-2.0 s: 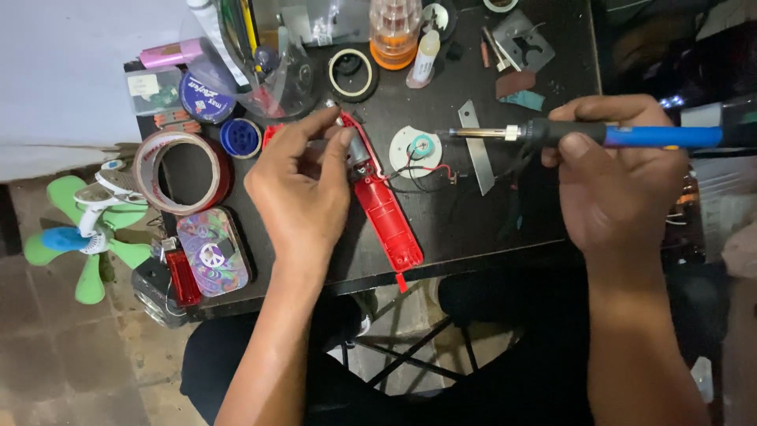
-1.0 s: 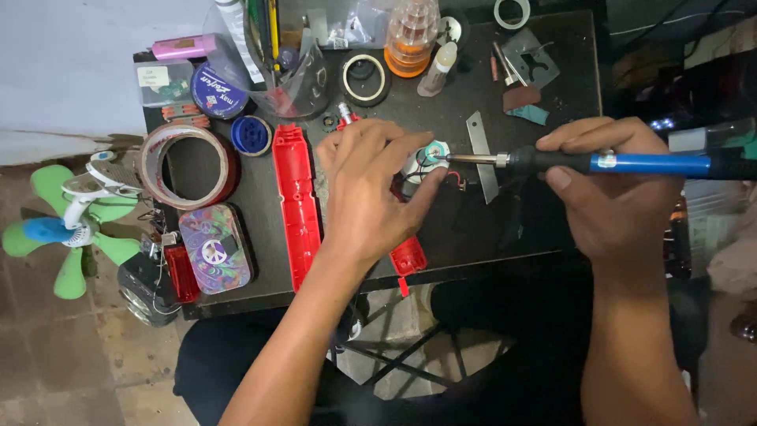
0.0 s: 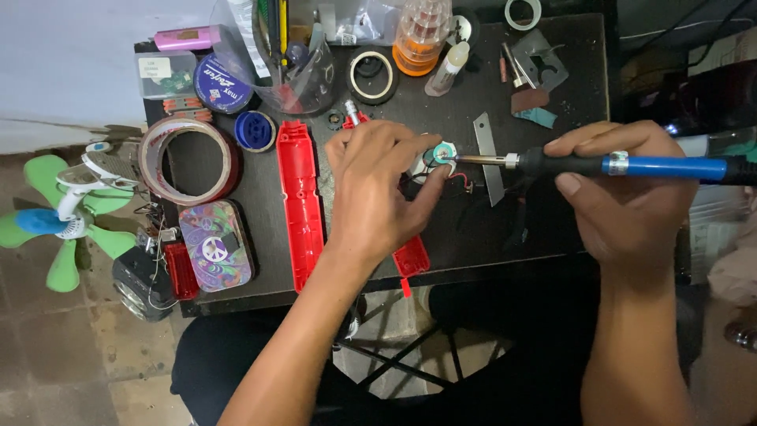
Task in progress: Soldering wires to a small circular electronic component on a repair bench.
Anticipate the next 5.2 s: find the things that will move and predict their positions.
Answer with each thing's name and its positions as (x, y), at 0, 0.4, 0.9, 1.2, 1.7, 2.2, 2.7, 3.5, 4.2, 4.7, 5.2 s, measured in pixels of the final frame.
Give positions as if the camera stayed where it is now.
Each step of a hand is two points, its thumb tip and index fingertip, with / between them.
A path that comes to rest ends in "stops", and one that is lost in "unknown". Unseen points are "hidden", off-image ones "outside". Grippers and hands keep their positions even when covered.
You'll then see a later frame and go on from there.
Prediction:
blue and black soldering iron: (597, 164) (597, 164) (600, 163) (601, 163) (605, 161) (604, 158) (607, 147) (595, 150) stops
left hand: (445, 165)/(437, 143) (448, 165)/(439, 145) (447, 165)/(439, 145) (447, 165)/(439, 145) (446, 165)/(437, 146) (446, 166)/(437, 144) (452, 172)/(434, 145) (431, 170)/(432, 174) (429, 169)/(429, 176) (428, 168)/(428, 175) (429, 169)/(432, 169)
right hand: (558, 176)/(582, 149) (560, 173)/(583, 149) (565, 170)/(590, 150) (565, 172)/(586, 147) (569, 171)/(592, 148) (570, 170)/(591, 147) (583, 150)/(589, 141) (571, 149)/(580, 138) stops

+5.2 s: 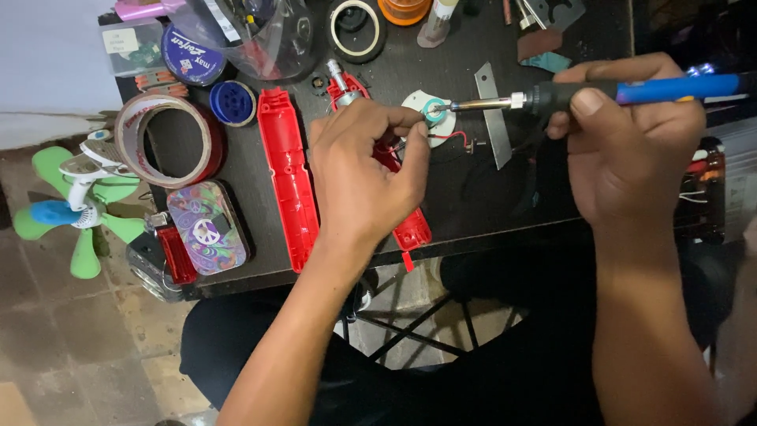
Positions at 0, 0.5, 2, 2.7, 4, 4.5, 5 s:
right hand: (578, 94)/(593, 82) (579, 93)/(590, 79) (577, 95)/(589, 83) (583, 93)/(597, 81) (575, 105)/(594, 91) (573, 108)/(600, 93) (571, 110)/(603, 90)

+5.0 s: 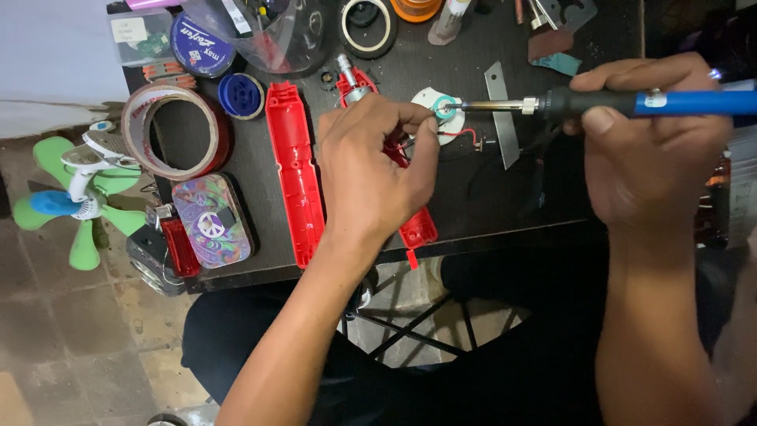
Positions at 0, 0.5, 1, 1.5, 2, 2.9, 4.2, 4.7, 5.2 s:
blue and black soldering iron: (625, 103) (622, 107) (620, 109) (626, 109) (643, 85) (703, 89) (654, 67) (652, 64) (648, 62)
left hand: (427, 123)/(430, 128) (427, 125)/(430, 129) (427, 125)/(429, 124) (428, 125)/(428, 127) (427, 118)/(429, 125) (408, 124)/(412, 114) (432, 115)/(440, 103) (437, 113)/(444, 104) (437, 113)/(442, 107)
right hand: (584, 110)/(617, 91) (578, 113)/(610, 88) (579, 115)/(612, 91) (588, 116)/(620, 92) (657, 71)/(647, 82) (722, 55)/(686, 87) (641, 38)/(618, 57) (637, 42)/(618, 58) (633, 41)/(617, 56)

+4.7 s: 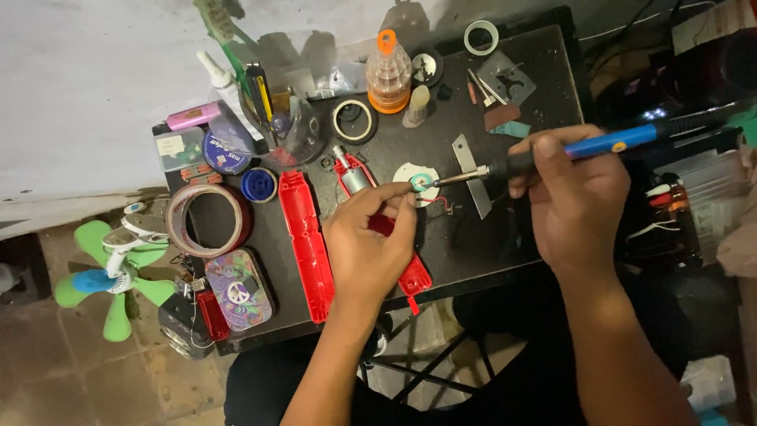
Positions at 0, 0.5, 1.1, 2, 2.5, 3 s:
blue and black soldering iron: (558, 154) (554, 152) (551, 152) (587, 144) (603, 151) (606, 149)
left hand: (407, 198)/(412, 190) (407, 198)/(411, 192) (406, 199)/(413, 193) (403, 192)/(405, 176) (399, 184)/(425, 171) (415, 195)/(411, 167)
right hand: (542, 141)/(535, 148) (539, 141)/(534, 148) (536, 142)/(532, 146) (580, 130)/(566, 134) (596, 137)/(585, 137) (601, 137)/(589, 140)

